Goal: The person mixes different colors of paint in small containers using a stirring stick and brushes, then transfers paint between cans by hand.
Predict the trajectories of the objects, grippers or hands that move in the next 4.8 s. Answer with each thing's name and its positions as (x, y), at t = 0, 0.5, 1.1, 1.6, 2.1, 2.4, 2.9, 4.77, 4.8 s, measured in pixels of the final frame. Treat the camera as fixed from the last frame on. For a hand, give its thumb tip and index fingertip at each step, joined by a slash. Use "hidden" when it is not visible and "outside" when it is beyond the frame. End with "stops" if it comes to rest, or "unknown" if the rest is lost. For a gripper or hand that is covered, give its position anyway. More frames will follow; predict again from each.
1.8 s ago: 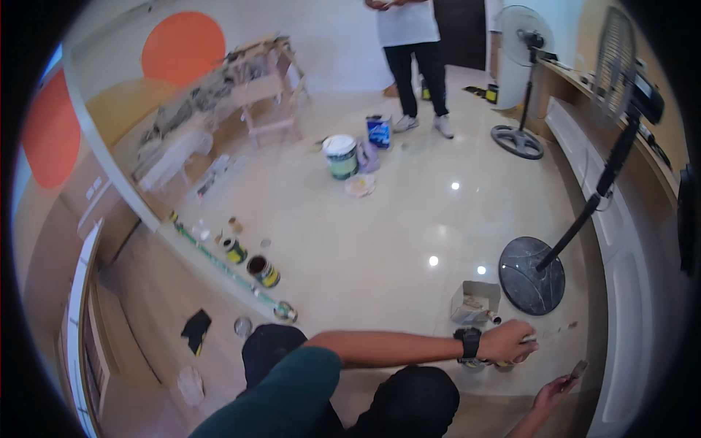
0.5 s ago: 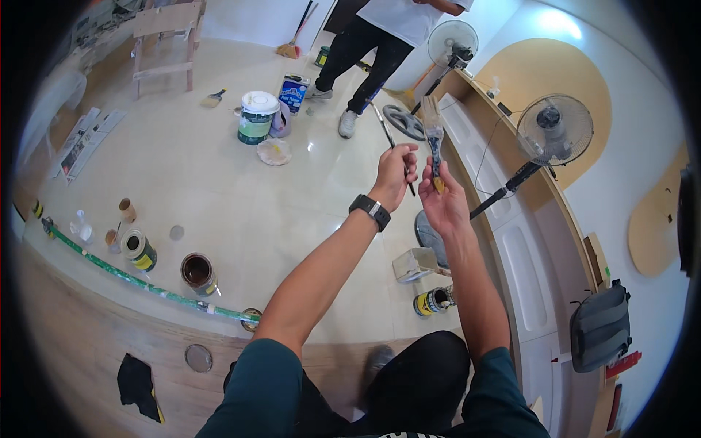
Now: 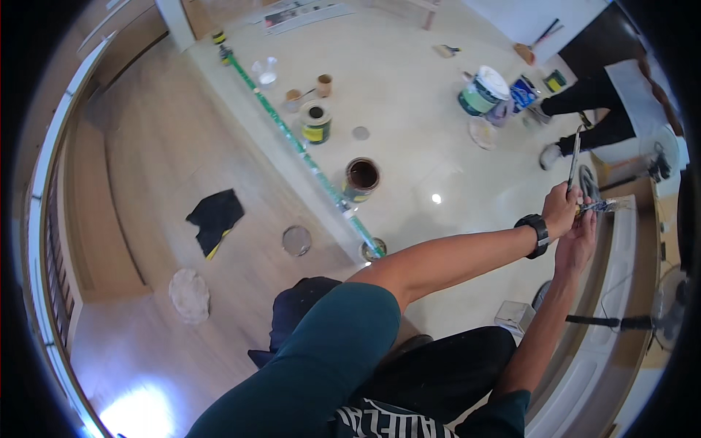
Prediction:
bunch of thin paintbrushes: (574, 166) (586, 171) (587, 164) (599, 200) (580, 195) (562, 185) (583, 198) (474, 204) (466, 202)
wide paintbrush with yellow handle tip: (600, 207) (596, 213) (590, 220) (601, 241) (590, 233) (578, 220) (594, 238) (558, 232) (553, 230)
green and yellow can with small opening: (315, 123) (315, 123) (315, 123) (312, 122) (324, 125) (360, 104) (458, 115) (460, 179) (460, 179)
left hand: (577, 185)/(577, 194) (587, 201)/(579, 202) (582, 192)/(578, 189) (327, 101)/(306, 95) (337, 131)/(303, 110) (365, 123)/(352, 85) (448, 144)/(457, 97) (331, 101)/(313, 96) (333, 102)/(315, 96)
right hand: (593, 215)/(589, 201) (587, 214)/(582, 204) (568, 213)/(573, 220) (588, 227)/(590, 245) (566, 219)/(573, 237) (555, 206)/(562, 225) (572, 222)/(577, 242) (509, 253)/(524, 268) (506, 253)/(521, 267)

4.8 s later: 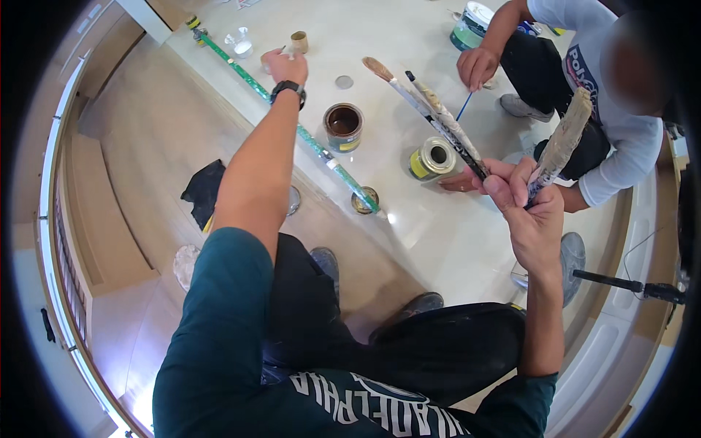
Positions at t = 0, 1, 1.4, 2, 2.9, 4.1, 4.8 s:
bunch of thin paintbrushes: (436, 120) (418, 134) (429, 121) (441, 128) (404, 142) (396, 114) (415, 109)
wide paintbrush with yellow handle tip: (556, 151) (541, 160) (547, 149) (543, 154) (494, 143) (489, 134) (452, 89)
round metal paint can lid: (294, 200) (292, 196) (295, 146) (355, 123) (351, 128) (323, 119) (323, 119)
left hand: (306, 52)/(287, 50) (298, 210)/(289, 175) (302, 157)/(282, 136) (358, 146)/(344, 103) (361, 105)/(352, 112) (340, 117)/(327, 105) (329, 81)/(321, 80)
right hand: (496, 182)/(519, 201) (480, 189)/(506, 206) (484, 177)/(509, 196) (494, 180)/(512, 197) (452, 160)/(474, 172) (472, 156)/(465, 141) (454, 148)/(467, 149)

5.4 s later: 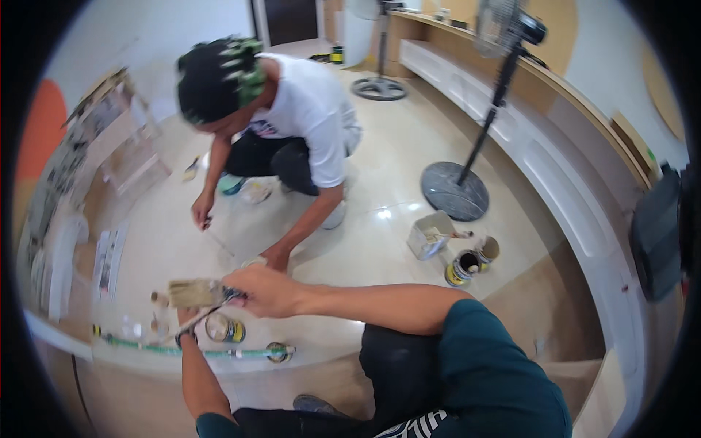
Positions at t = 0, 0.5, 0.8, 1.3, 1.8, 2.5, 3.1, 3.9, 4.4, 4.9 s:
bunch of thin paintbrushes: (191, 322) (187, 336) (210, 263) (210, 242) (211, 223) (228, 257) (256, 260) (266, 266) stops
wide paintbrush with yellow handle tip: (205, 293) (222, 296) (236, 224) (244, 219) (251, 215) (280, 235) (296, 248) (284, 290) stops
left hand: (197, 297)/(198, 303) (189, 327)/(183, 322) (213, 257)/(215, 263) (208, 273)/(212, 259) (226, 230)/(246, 228) (238, 276)/(240, 281) (264, 288)/(258, 288) (275, 294)/(269, 295) stops
right hand: (235, 304)/(238, 294) (225, 311)/(213, 310) (241, 256)/(238, 258) (216, 263)/(212, 262) (235, 242)/(241, 244) (298, 246)/(296, 246) (305, 248)/(306, 242) (290, 287)/(285, 286) (295, 291)/(291, 292) (295, 292)/(290, 294)

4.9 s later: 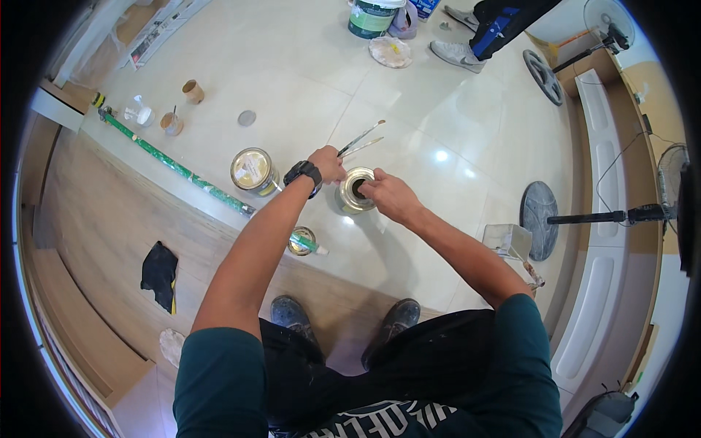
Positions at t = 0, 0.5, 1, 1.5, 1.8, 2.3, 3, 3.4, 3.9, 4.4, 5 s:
bunch of thin paintbrushes: (359, 140) (361, 141) (363, 142) (361, 138) (362, 139) (363, 139) (363, 138) (365, 140) (345, 140) (333, 141) (330, 136)
wide paintbrush with yellow handle tip: (361, 189) (360, 190) (362, 187) (361, 187) (382, 180) (399, 178) (389, 176) (400, 173) (375, 179) (352, 182) (348, 183)
left hand: (341, 176)/(335, 175) (341, 177)/(333, 177) (343, 175)/(336, 173) (343, 175)/(335, 173) (343, 175)/(339, 168) (344, 175)/(338, 170) (345, 174)/(338, 170) (346, 177)/(343, 167) (333, 150)/(317, 167) (320, 156)/(315, 168) (327, 149)/(314, 164)
right hand: (372, 195)/(363, 191) (368, 195)/(364, 192) (367, 194)/(362, 189) (365, 195)/(360, 189) (393, 178)/(393, 174) (403, 182)/(406, 176) (390, 168)/(406, 178) (399, 163)/(413, 173) (372, 179)/(384, 178) (359, 194)/(357, 188) (370, 183)/(369, 176)

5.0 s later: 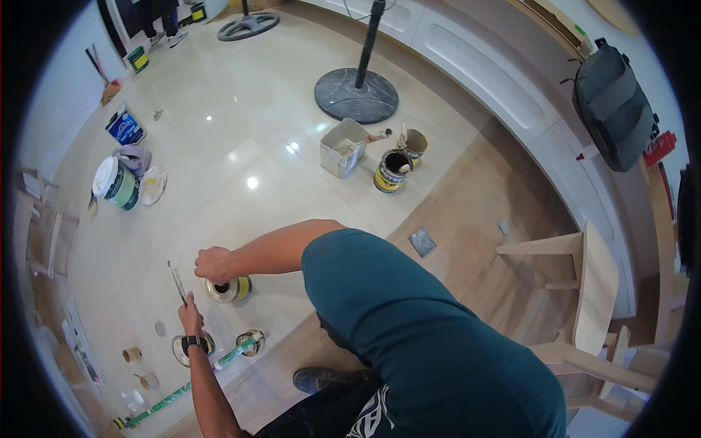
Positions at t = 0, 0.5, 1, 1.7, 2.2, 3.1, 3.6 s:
bunch of thin paintbrushes: (179, 286) (125, 278) (151, 270) (181, 232) (152, 293) (185, 265) (251, 253)
wide paintbrush with yellow handle tip: (221, 285) (269, 236) stops
square metal container: (344, 148) (344, 148) (344, 148) (344, 148) (326, 154) (308, 156) (308, 156)
left hand: (187, 292)/(196, 307) (135, 274)/(151, 275) (158, 273)/(168, 284) (201, 243)/(201, 261) (163, 288)/(178, 291) (204, 251)/(222, 252) (258, 245)/(272, 247)
right hand: (214, 277)/(209, 274) (336, 214)/(350, 208) (378, 196)/(405, 186) (333, 201)/(334, 200) (321, 180)/(359, 162) (308, 260)/(308, 248) (281, 273)/(274, 282)

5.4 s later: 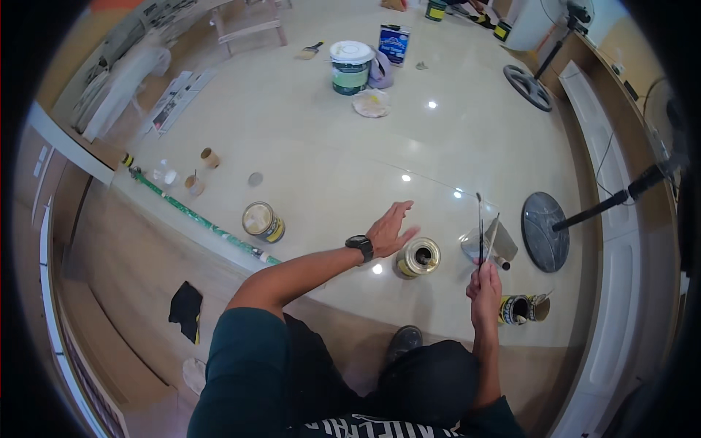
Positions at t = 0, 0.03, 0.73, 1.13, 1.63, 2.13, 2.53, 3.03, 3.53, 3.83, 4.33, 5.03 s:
bunch of thin paintbrushes: (483, 239) (482, 232) (331, 160) (343, 184) (346, 185) (341, 187) (349, 183) (344, 183) (340, 179) (326, 163) (203, 236) hidden
round stained white rag: (370, 103) (370, 103) (370, 103) (370, 103) (370, 103) (370, 103) (369, 110) (384, 170) (383, 175) (376, 170) (259, 168) hidden
small yellow stirring stick: (373, 100) (373, 100) (373, 100) (373, 100) (373, 100) (373, 100) (373, 100) (388, 162) (402, 167) (391, 151) (327, 73) hidden
left hand: (417, 238)/(411, 206) (419, 226)/(414, 203) (334, 172)/(333, 177) (339, 193)/(335, 196) (338, 194)/(334, 198) (338, 193)/(334, 198) (341, 191)/(336, 195) (340, 192)/(333, 194) (347, 190)/(337, 190) (331, 168)/(334, 178) (231, 192)/(236, 237) unknown
right hand: (483, 266)/(471, 266) (482, 258)/(470, 258) (378, 191)/(388, 193) (376, 132)/(388, 129) (379, 127)/(382, 124) (386, 144)/(388, 148) (377, 122)/(380, 132) (399, 180)/(407, 178) (408, 177)/(413, 180) (395, 162)/(397, 165) (354, 108)/(345, 125) unknown

